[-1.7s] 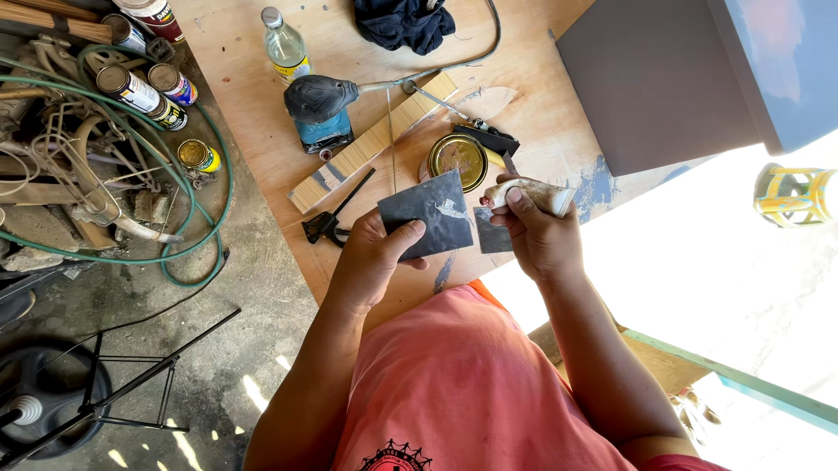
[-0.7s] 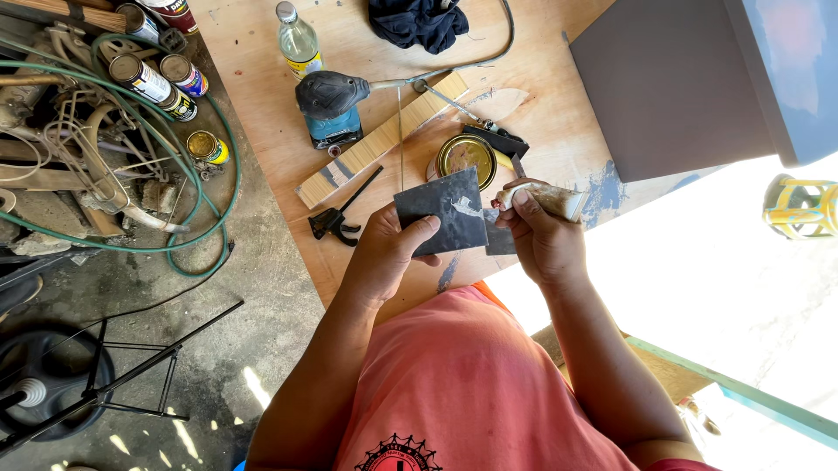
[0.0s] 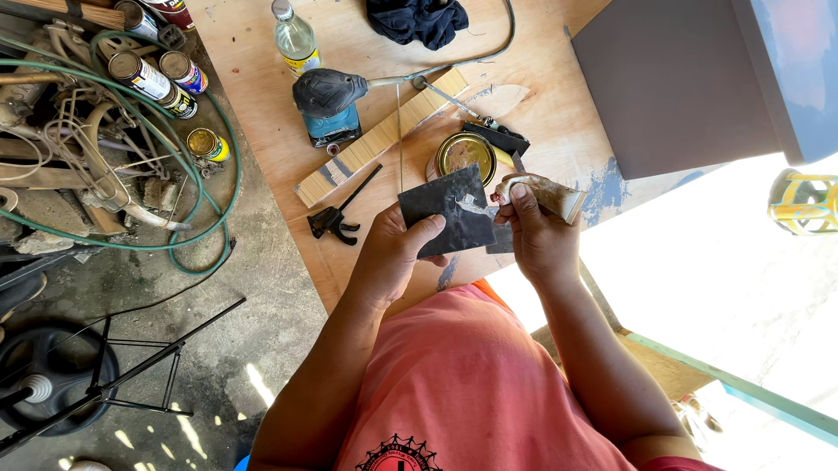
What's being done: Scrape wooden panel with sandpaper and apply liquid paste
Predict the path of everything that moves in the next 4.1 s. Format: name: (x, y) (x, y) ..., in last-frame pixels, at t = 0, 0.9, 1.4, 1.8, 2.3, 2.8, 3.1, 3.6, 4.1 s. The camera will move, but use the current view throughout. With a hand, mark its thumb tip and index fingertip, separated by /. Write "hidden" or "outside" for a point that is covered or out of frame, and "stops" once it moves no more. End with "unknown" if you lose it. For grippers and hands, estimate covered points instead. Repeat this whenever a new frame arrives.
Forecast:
dark square metal scraper blade: (448, 212) (451, 214) (452, 216) (454, 216) (455, 218) (457, 223) (436, 226) (342, 243) (396, 257)
small white paste tube with red tip: (541, 195) (541, 199) (540, 202) (531, 207) (532, 208) (532, 213) (520, 205) (407, 217) (401, 204)
left hand: (450, 222)/(449, 206) (453, 224)/(453, 207) (452, 225)/(453, 210) (457, 223)/(458, 208) (457, 227)/(459, 208) (459, 231)/(460, 214) (435, 237)/(440, 227) (342, 246)/(340, 246) (397, 261)/(395, 259)
right hand: (514, 185)/(508, 181) (511, 187)/(506, 183) (513, 187)/(505, 182) (509, 190)/(499, 193) (512, 192)/(502, 196) (510, 196)/(503, 200) (500, 198)/(492, 200) (406, 223)/(407, 216) (509, 265)/(493, 216)

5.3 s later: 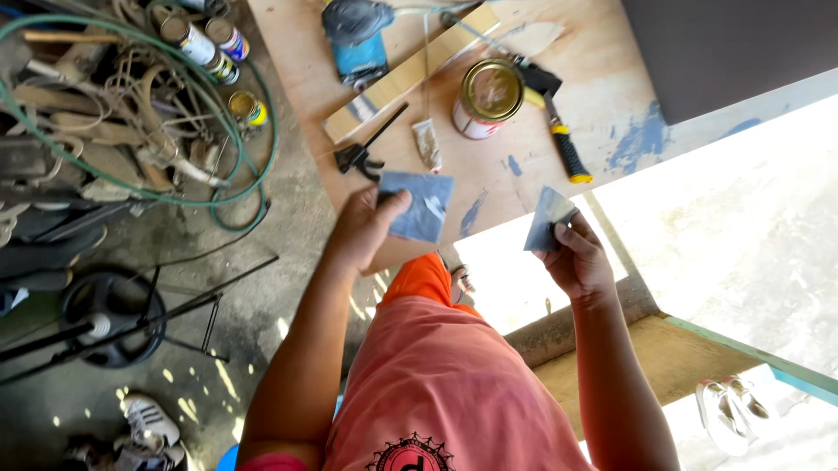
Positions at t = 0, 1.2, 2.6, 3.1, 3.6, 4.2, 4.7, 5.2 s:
dark square metal scraper blade: (415, 205) (157, 173) (223, 148) (225, 188) (209, 181) (214, 185) (235, 182) (223, 183)
dark square metal scraper blade: (550, 220) outside hidden outside outside outside outside outside
left hand: (407, 197)/(405, 204) (178, 139)/(153, 157) (214, 132)/(219, 120) (216, 158)/(228, 135) (201, 151)/(222, 135) (213, 156)/(221, 161) (240, 159)/(245, 161) (232, 162)/(243, 159)
right hand: (553, 225)/(557, 212) (256, 171)/(261, 152) (210, 231)/(209, 204) (323, 203)/(311, 176) (340, 245)/(362, 224) (328, 232)/(336, 208) (316, 233)/(321, 215) (282, 249)/(249, 216)

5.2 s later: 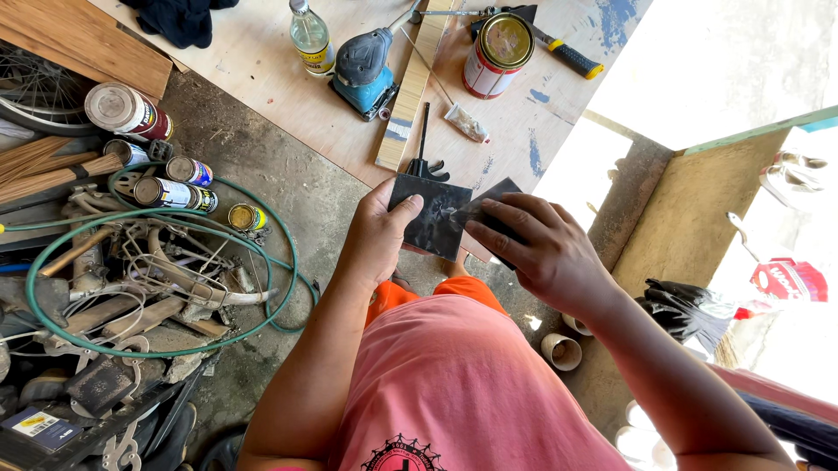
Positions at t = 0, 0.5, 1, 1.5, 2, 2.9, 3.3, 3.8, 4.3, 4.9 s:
dark square metal scraper blade: (429, 216) (429, 226) (420, 233) (417, 242) (425, 232) (426, 231) (421, 230) (423, 226) (428, 236) (413, 212)
dark square metal scraper blade: (499, 220) (496, 229) (491, 226) (486, 240) (494, 237) (494, 233) (485, 231) (496, 232) (486, 223) (466, 206)
left hand: (428, 194)/(433, 186) (428, 204)/(432, 183) (423, 215)/(426, 191) (417, 216)/(421, 204) (426, 211)/(431, 201) (427, 215)/(434, 208) (421, 212)/(429, 209) (413, 210)/(418, 209) (419, 224)/(425, 205) (401, 201)/(401, 192)
right hand: (504, 235)/(467, 226) (511, 245)/(468, 239) (520, 244)/(466, 239) (521, 264)/(461, 254) (526, 260)/(466, 254) (523, 258)/(468, 247) (507, 252)/(459, 247) (513, 238)/(500, 224) (496, 216)/(495, 212) (492, 231)/(460, 221)

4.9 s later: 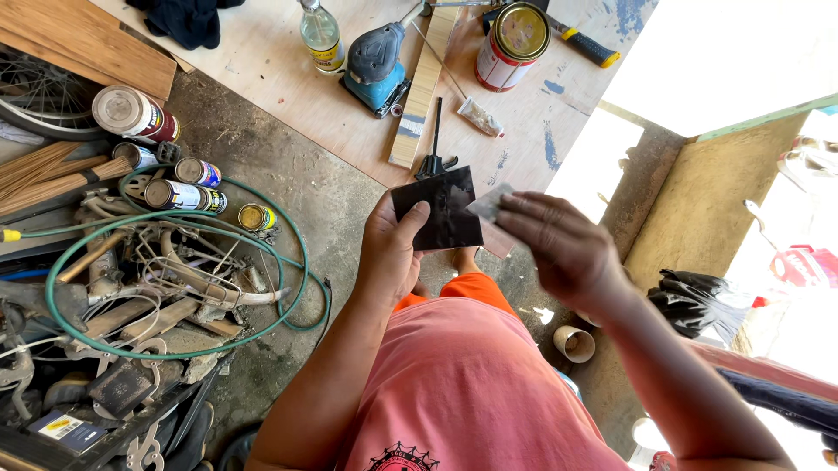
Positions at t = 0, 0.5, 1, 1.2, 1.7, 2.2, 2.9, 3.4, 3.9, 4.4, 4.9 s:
dark square metal scraper blade: (437, 209) (466, 216) (452, 221) (447, 220) (447, 226) (436, 202) (465, 212) (451, 222) (447, 225) (461, 213) (465, 215)
dark square metal scraper blade: (495, 204) (523, 193) (549, 214) (548, 207) (528, 213) (547, 212) (538, 232) (549, 215) (524, 230) stops
left hand: (424, 199)/(424, 190) (458, 201)/(452, 178) (438, 202)/(436, 180) (435, 199)/(435, 181) (431, 200)/(434, 190) (422, 185)/(427, 182) (448, 189)/(447, 169) (439, 196)/(443, 186) (445, 193)/(451, 186) (454, 183)/(459, 177) (464, 183)/(463, 163)
right hand: (521, 229)/(490, 219) (537, 209)/(504, 200) (564, 196)/(566, 172) (555, 195)/(570, 168) (536, 205)/(536, 176) (567, 205)/(567, 191) (534, 211)/(531, 204) (551, 205)/(565, 176) (530, 217)/(528, 189) (535, 250)/(504, 239) (540, 246)/(501, 242)

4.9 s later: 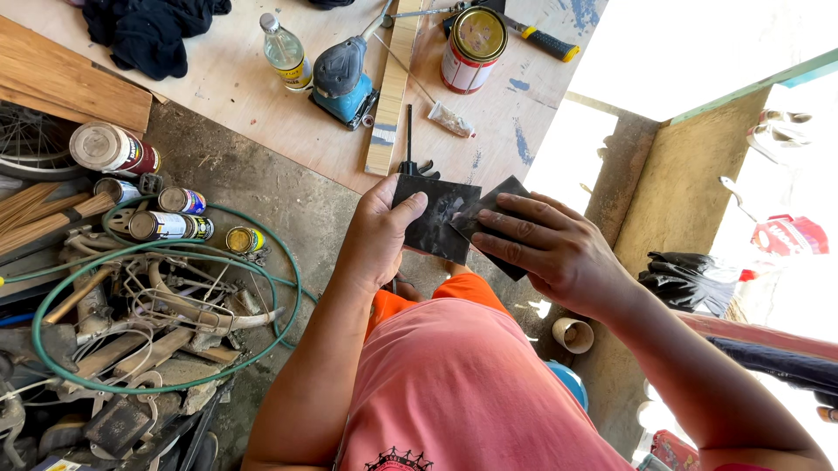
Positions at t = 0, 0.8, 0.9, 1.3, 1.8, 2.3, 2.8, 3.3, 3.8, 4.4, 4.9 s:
dark square metal scraper blade: (436, 217) (440, 217) (438, 216) (437, 215) (439, 214) (467, 207) (554, 163) (616, 133) (608, 134) (531, 187) (496, 187)
dark square metal scraper blade: (499, 225) (507, 221) (508, 220) (514, 218) (507, 218) (541, 214) (664, 155) (739, 109) (736, 124) (617, 190) (581, 201)
left hand: (431, 186)/(430, 166) (434, 189)/(435, 166) (433, 191)/(435, 169) (429, 187)/(430, 165) (438, 187)/(422, 159) (456, 177)/(459, 161) (537, 132)/(537, 121) (611, 106)/(595, 93) (603, 107)/(594, 96) (514, 172)/(517, 162) (474, 169)/(477, 157)
right hand: (510, 239)/(472, 239) (527, 235)/(481, 236) (532, 238)/(484, 238) (538, 249)/(490, 236) (528, 236)/(478, 234) (565, 233)/(516, 228) (690, 181)/(635, 172) (762, 127)/(712, 126) (761, 145)/(703, 141) (632, 215)/(582, 197) (594, 224)/(545, 211)

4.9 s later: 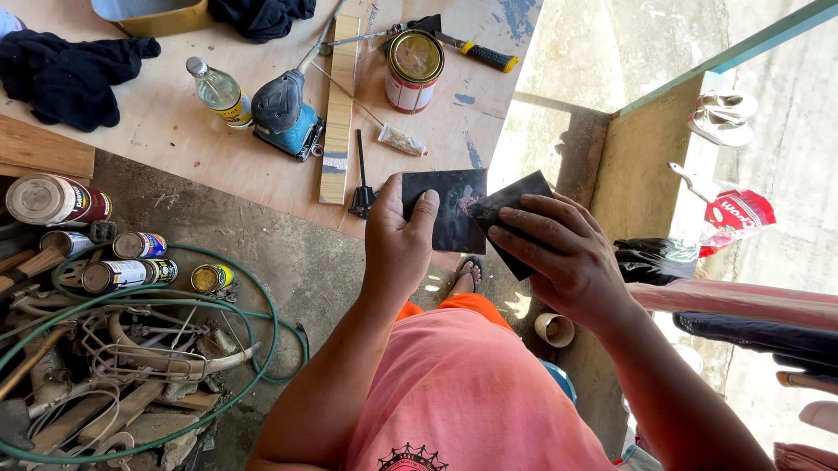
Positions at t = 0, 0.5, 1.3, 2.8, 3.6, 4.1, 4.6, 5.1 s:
dark square metal scraper blade: (444, 211) (450, 209) (470, 210) (458, 194) (478, 214) (465, 220) (468, 223) (463, 230)
dark square metal scraper blade: (521, 222) (527, 226) (546, 228) (565, 215) (553, 246) (553, 232) (566, 218) (542, 234)
left hand: (419, 196)/(422, 183) (426, 191)/(426, 179) (449, 201)/(452, 188) (445, 186)/(444, 163) (468, 192)/(470, 176) (451, 202)/(455, 188) (462, 192)/(469, 184) (453, 207)/(460, 203)
right hand: (537, 243)/(488, 235) (547, 251)/(498, 238) (565, 248)/(516, 239) (570, 219)/(550, 212) (563, 241)/(550, 208) (567, 221)/(565, 194) (581, 211)/(584, 173) (550, 226)/(548, 193)

